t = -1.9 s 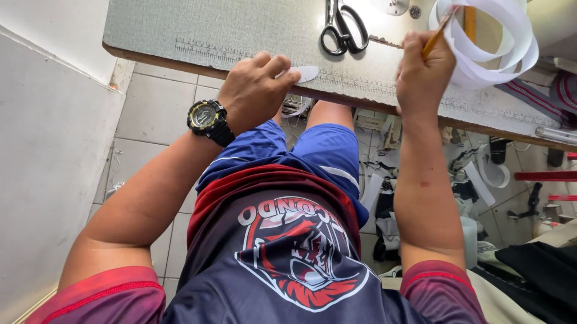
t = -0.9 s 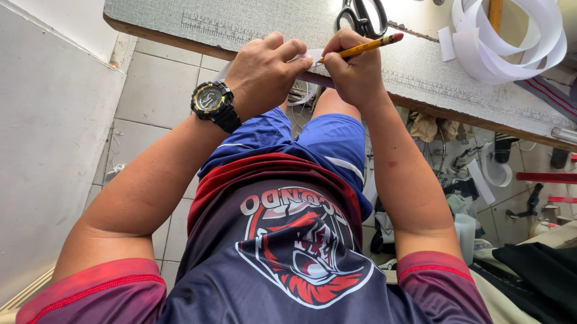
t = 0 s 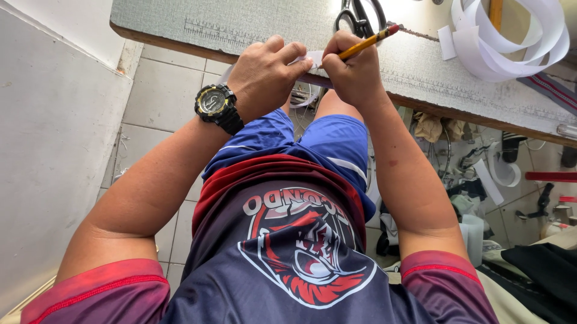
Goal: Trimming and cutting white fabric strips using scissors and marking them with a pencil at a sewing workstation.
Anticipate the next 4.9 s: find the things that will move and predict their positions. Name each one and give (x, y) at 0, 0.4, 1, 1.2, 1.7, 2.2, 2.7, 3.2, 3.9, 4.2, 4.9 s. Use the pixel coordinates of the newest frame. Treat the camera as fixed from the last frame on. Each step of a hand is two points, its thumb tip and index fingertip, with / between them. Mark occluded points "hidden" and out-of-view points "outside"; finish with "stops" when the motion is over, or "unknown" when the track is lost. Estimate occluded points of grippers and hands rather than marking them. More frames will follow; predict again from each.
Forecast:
yellow pencil: (362, 46) (363, 46) (362, 42) (359, 47) (360, 44) (394, 76) (457, 23) (465, 23) (459, 36) stops
white fabric strip with rounded ends: (314, 59) (314, 60) (314, 57) (313, 58) (321, 61) (293, 118) (308, 159) (322, 158) (297, 120) (340, 137) (371, 134)
left hand: (293, 68)/(310, 63) (293, 69)/(310, 63) (293, 69)/(311, 61) (294, 69)/(312, 61) (296, 70)/(313, 70) (296, 128)/(300, 94) (308, 168)/(313, 166) (312, 172)/(327, 166) (296, 131)/(290, 139) (324, 152)/(319, 156) (263, 151)/(264, 154)
right hand: (331, 59)/(330, 64) (330, 56)/(328, 62) (331, 56)/(330, 62) (328, 54)/(328, 60) (330, 54)/(328, 59) (389, 85)/(391, 71) (443, 66)/(446, 46) (430, 55)/(454, 31) (465, 68)/(463, 60) (349, 149)/(325, 136) (488, 119)/(472, 117)

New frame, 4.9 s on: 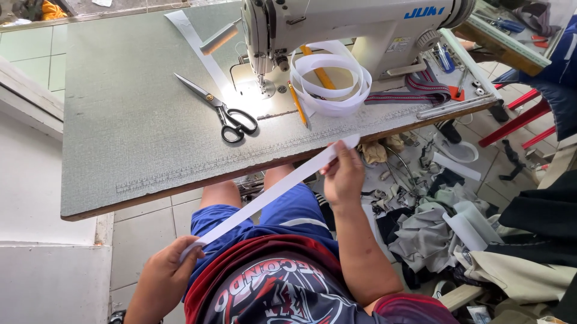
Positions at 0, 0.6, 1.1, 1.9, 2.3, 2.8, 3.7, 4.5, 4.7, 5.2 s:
white fabric strip with rounded ends: (270, 193) (287, 190) (271, 235) (287, 213) (264, 257) (255, 246) (340, 179) (227, 253) (223, 255) (217, 252)
black-handled scissors: (221, 109) (221, 109) (221, 109) (221, 109) (221, 109) (221, 109) (221, 109) (221, 109) (215, 108) (173, 109)
left hand: (197, 248)/(202, 250) (180, 244)/(184, 236) (171, 228)/(173, 220) (231, 190)/(228, 190) (239, 197)/(245, 194) (247, 209)/(234, 177) (276, 240)/(279, 233) (225, 221)/(234, 220) (221, 224)/(231, 223) (216, 220)/(225, 219)
right hand: (339, 143)/(331, 146) (375, 143)/(362, 143) (358, 150)/(355, 149) (323, 165)/(320, 164) (265, 199)/(266, 197) (253, 205)/(257, 204) (415, 129)/(410, 132) (235, 151)/(232, 133) (230, 145)/(232, 135) (208, 136)/(211, 124)

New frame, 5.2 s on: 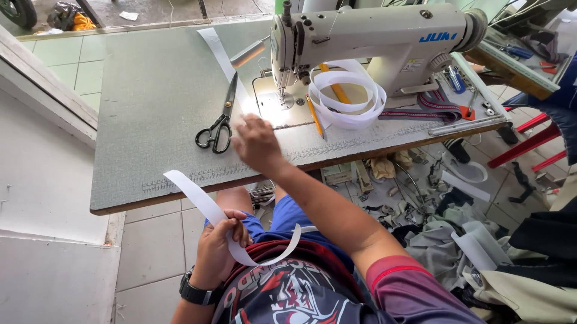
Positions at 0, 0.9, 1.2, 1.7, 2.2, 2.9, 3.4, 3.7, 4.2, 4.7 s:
white fabric strip with rounded ends: (236, 250) (251, 239) (225, 160) (204, 134) (205, 112) (268, 166) (236, 171) (265, 184) (298, 210) (320, 207)
white fabric strip with square ends: (227, 68) (258, 151) (251, 197) (246, 187) (250, 188) (282, 242) (289, 238) (296, 220) (320, 198) (269, 226)
left hand: (236, 220)/(245, 219) (246, 194)/(259, 198) (254, 170)/(260, 165) (236, 149)/(247, 140) (235, 142)/(258, 135) (275, 173)/(287, 169) (201, 133)/(211, 132) (268, 187)/(278, 193) (293, 228)/(295, 234) (304, 239)/(302, 234)
right hand: (232, 141)/(235, 130) (268, 215)/(265, 201) (274, 266)/(270, 261) (282, 236)/(284, 199) (275, 221)/(277, 226) (279, 207)/(280, 216) (293, 230)/(290, 236) (308, 212)/(303, 207) (323, 208)/(324, 187) (317, 221)/(311, 219)

